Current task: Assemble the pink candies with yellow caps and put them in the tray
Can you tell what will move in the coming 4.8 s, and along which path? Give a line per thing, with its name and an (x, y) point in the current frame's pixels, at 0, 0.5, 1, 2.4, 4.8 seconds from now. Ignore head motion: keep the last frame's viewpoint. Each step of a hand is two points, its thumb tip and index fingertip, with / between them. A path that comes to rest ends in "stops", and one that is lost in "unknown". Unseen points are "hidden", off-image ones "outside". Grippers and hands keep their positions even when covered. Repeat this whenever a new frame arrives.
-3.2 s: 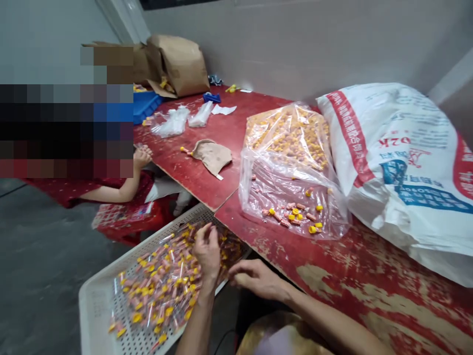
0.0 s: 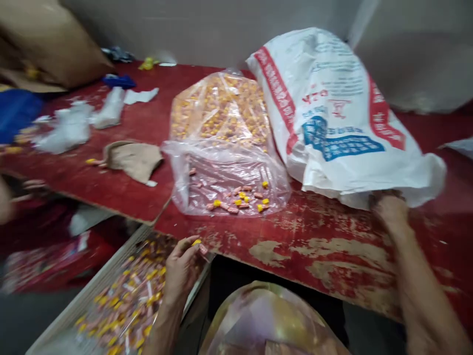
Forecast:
pink candy with yellow cap: (200, 247) (218, 247) (293, 224) (297, 223) (292, 223)
left hand: (200, 247)/(194, 240) (210, 253)/(206, 244) (290, 223)/(290, 219) (296, 231)/(306, 223) (279, 211)/(276, 206)

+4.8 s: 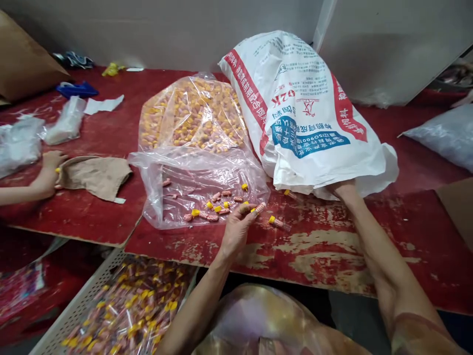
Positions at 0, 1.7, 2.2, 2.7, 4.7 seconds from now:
pink candy with yellow cap: (258, 209) (278, 205) stops
pink candy with yellow cap: hidden hidden hidden (232, 193) (313, 211)

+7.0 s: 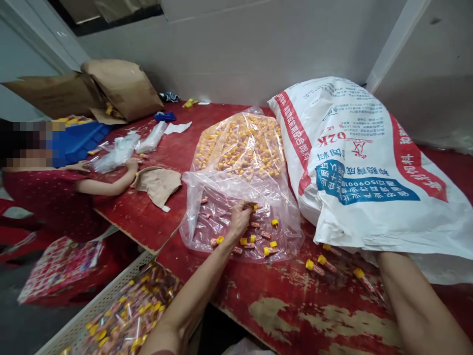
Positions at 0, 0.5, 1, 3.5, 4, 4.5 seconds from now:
pink candy with yellow cap: (253, 207) (260, 231) (282, 249) hidden (330, 254) (330, 254)
left hand: (256, 207)/(257, 206) (261, 240)/(255, 234) (283, 259)/(278, 250) unknown

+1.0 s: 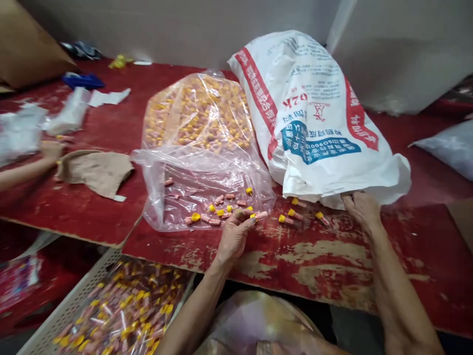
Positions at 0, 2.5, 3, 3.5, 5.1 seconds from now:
pink candy with yellow cap: (258, 215) hidden (298, 210) stops
pink candy with yellow cap: hidden hidden hidden (220, 182) (288, 213)

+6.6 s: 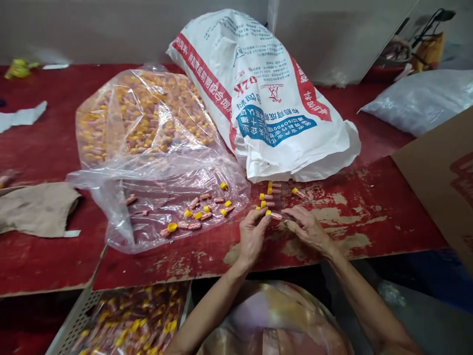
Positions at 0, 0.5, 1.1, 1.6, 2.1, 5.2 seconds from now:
pink candy with yellow cap: (273, 214) (261, 218) hidden hidden hidden hidden
clear plastic tube: (287, 217) (268, 222) hidden hidden hidden hidden
left hand: (271, 215)/(271, 210) (262, 217)/(261, 212) (270, 215)/(273, 203) (269, 225)/(270, 204) (253, 226)/(249, 214) unknown
right hand: (287, 221)/(281, 214) (270, 229)/(266, 219) (287, 198)/(283, 190) (271, 196)/(268, 180) (273, 206)/(274, 192) unknown

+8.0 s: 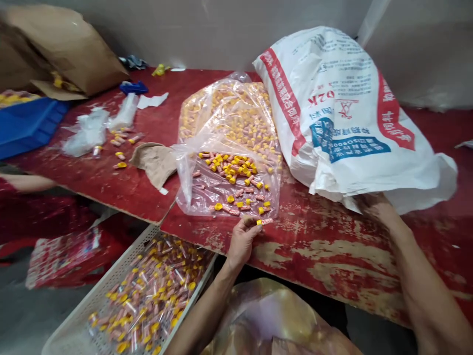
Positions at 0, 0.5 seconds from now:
pink candy with yellow cap: (265, 222) (295, 228)
left hand: (261, 226)/(258, 221) (292, 232)/(287, 225)

